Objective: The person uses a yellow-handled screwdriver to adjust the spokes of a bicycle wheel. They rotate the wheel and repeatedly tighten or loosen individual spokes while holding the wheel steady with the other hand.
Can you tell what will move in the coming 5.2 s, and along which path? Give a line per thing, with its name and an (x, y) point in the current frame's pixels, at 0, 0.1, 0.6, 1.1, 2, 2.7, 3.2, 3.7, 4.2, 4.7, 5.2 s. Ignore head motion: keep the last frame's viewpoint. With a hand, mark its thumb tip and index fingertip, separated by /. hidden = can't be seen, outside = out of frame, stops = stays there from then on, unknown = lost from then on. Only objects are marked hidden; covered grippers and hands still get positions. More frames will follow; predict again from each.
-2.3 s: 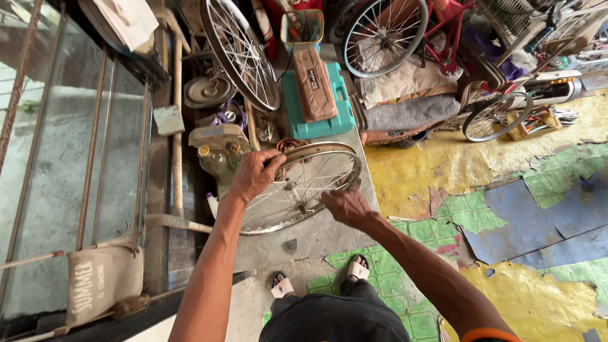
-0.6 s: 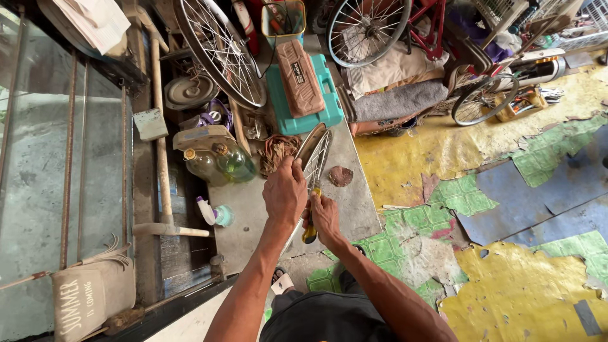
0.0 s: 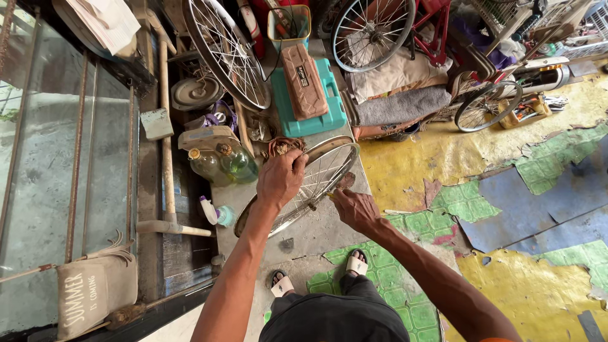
bare metal spoked bicycle wheel: (298, 188) (298, 188) (296, 187) (295, 187) (291, 184) (283, 187) (280, 190) stops
yellow-handled screwdriver: (330, 194) (329, 195) (325, 194) (325, 194) (329, 183) (308, 201) (298, 205) (295, 225) (293, 222) (296, 215) (303, 216)
left hand: (306, 155)/(304, 160) (305, 154)/(303, 159) (301, 151)/(298, 156) (298, 151)/(296, 161) (293, 152)/(292, 157) (266, 164)/(266, 157) (285, 164)/(270, 174) (290, 169)/(272, 170) (280, 164)/(267, 172) (283, 162)/(269, 167) (287, 163)/(272, 168)
right hand: (333, 200)/(337, 197) (335, 200)/(338, 197) (331, 197)/(333, 193) (333, 199)/(336, 196) (333, 186)/(334, 185) (305, 202)/(312, 207) (296, 208)/(304, 210) (286, 205)/(284, 220) (282, 197)/(280, 216) (287, 194)/(286, 210) (293, 195)/(291, 213)

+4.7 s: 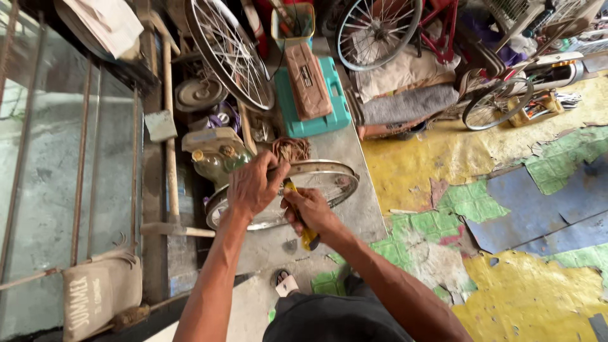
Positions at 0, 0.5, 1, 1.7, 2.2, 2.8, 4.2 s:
yellow-handled screwdriver: (299, 216) (306, 217) (300, 221) (296, 215) (294, 216) (311, 196) (313, 197)
left hand: (286, 164)/(272, 169) (290, 164)/(275, 169) (287, 158)/(276, 165) (283, 156)/(280, 164) (278, 155)/(278, 164) (279, 152)/(276, 164) (298, 151)/(288, 166)
right hand: (290, 194)/(289, 211) (297, 196)/(295, 214) (291, 197)/(290, 214) (295, 190)/(290, 204) (295, 192)/(290, 205) (308, 198)/(304, 209) (317, 197)/(316, 196)

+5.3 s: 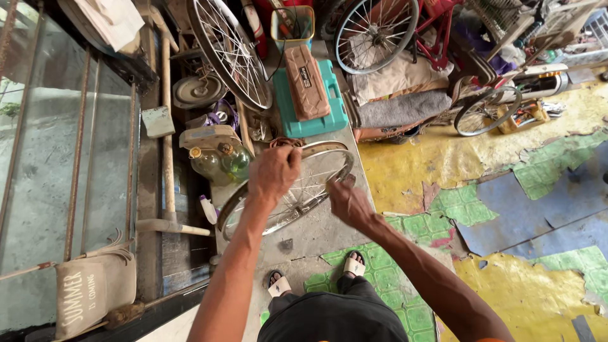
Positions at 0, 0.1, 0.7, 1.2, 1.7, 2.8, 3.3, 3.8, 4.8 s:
bare metal spoked bicycle wheel: (290, 190) (288, 189) (280, 191) (290, 189) (289, 194) (281, 196) (279, 200) (287, 198) (286, 197)
yellow-handled screwdriver: (332, 185) (332, 174) (292, 214) (306, 193) (307, 197) (303, 215) (300, 220) (308, 229) (289, 236)
left hand: (298, 151)/(290, 167) (290, 147)/(283, 163) (275, 154)/(271, 170) (288, 161)/(283, 174) (284, 160)/(278, 176) (280, 171)/(276, 177) (280, 177)/(264, 186) (304, 177)/(290, 180) (282, 192)/(258, 199)
right hand: (331, 187)/(327, 188) (331, 175)/(332, 180) (295, 192)/(289, 202) (310, 177)/(304, 184) (310, 179)/(304, 191) (299, 215)/(304, 222) (300, 224)/(305, 226) (303, 209)/(297, 222) (282, 219)/(281, 234)

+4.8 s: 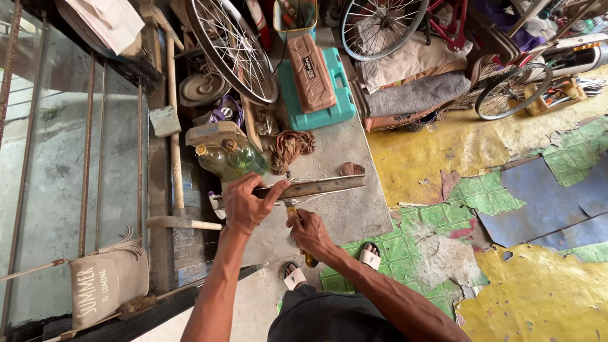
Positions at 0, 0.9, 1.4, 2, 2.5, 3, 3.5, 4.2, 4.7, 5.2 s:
yellow-handled screwdriver: (298, 229) (289, 240) (295, 235) (293, 217) (299, 218) (303, 214) (308, 213) stops
left hand: (287, 186)/(264, 194) (278, 197)/(253, 208) (278, 195)/(255, 208) (283, 194)/(260, 207) (280, 189)/(257, 208) (289, 191)/(267, 208) (290, 187)/(269, 208) (295, 203)/(273, 196) (291, 204)/(276, 197) (291, 200)/(275, 193)
right hand: (291, 212)/(291, 227) (286, 218)/(281, 234) (288, 216)/(286, 232) (292, 222)/(299, 226) (300, 220)/(304, 222) (305, 216)/(308, 213) (308, 215)/(311, 213) (305, 210)/(310, 219) (308, 215)/(316, 216) (308, 211)/(315, 211)

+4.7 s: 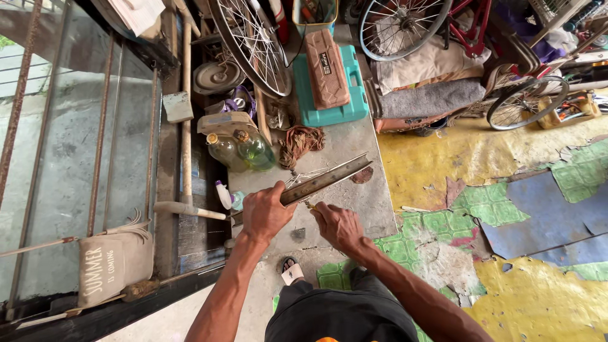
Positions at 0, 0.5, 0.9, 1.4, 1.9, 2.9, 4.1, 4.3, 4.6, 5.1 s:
bare metal spoked bicycle wheel: (302, 189) (300, 186) (298, 183) (298, 181) (298, 174) (294, 172) (293, 170) (294, 170) (296, 173) (299, 179)
yellow-handled screwdriver: (313, 208) (314, 206) (315, 206) (314, 203) (316, 203) (300, 204) (309, 213) (313, 209) (321, 207) (322, 212)
left hand: (297, 199)/(283, 191) (298, 196)/(282, 188) (299, 191)/(280, 183) (301, 187)/(281, 178) (292, 185)/(271, 175) (295, 179)/(272, 168) (292, 172)/(268, 164) (293, 173)/(269, 165) (299, 179)/(277, 167) (302, 188)/(281, 176)
right hand: (312, 211)/(321, 213) (313, 208)/(320, 208) (313, 209)/(320, 213) (312, 204)/(320, 211) (317, 205)/(325, 214) (288, 210)/(289, 211) (304, 194)/(300, 209) (305, 190)/(304, 204) (310, 196)/(316, 210) (313, 207)/(321, 219)

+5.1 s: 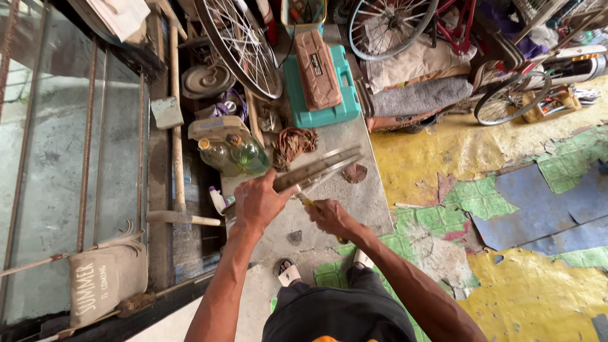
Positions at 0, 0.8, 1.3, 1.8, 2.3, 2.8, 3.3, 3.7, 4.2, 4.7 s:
bare metal spoked bicycle wheel: (294, 181) (288, 174) (289, 172) (289, 171) (289, 170) (293, 171) stops
yellow-handled screwdriver: (317, 213) (301, 222) (296, 223) (292, 222) (290, 224) (291, 220) (292, 221) (305, 214) (327, 157) hidden
left hand: (297, 190)/(275, 178) (289, 178)/(266, 177) (288, 176)/(264, 177) (288, 174)/(264, 173) (288, 173)/(264, 168) (297, 175)/(275, 169) (295, 172)/(271, 158) (293, 171)/(269, 166) (294, 169)/(271, 154) (294, 167)/(271, 145)
right hand: (308, 208)/(316, 220) (295, 201)/(293, 217) (293, 200)/(288, 215) (292, 197)/(287, 213) (290, 201)/(284, 214) (294, 194)/(288, 206) (295, 199)/(290, 211) (298, 197)/(298, 210) (327, 158)/(331, 163) (332, 162)/(338, 162)

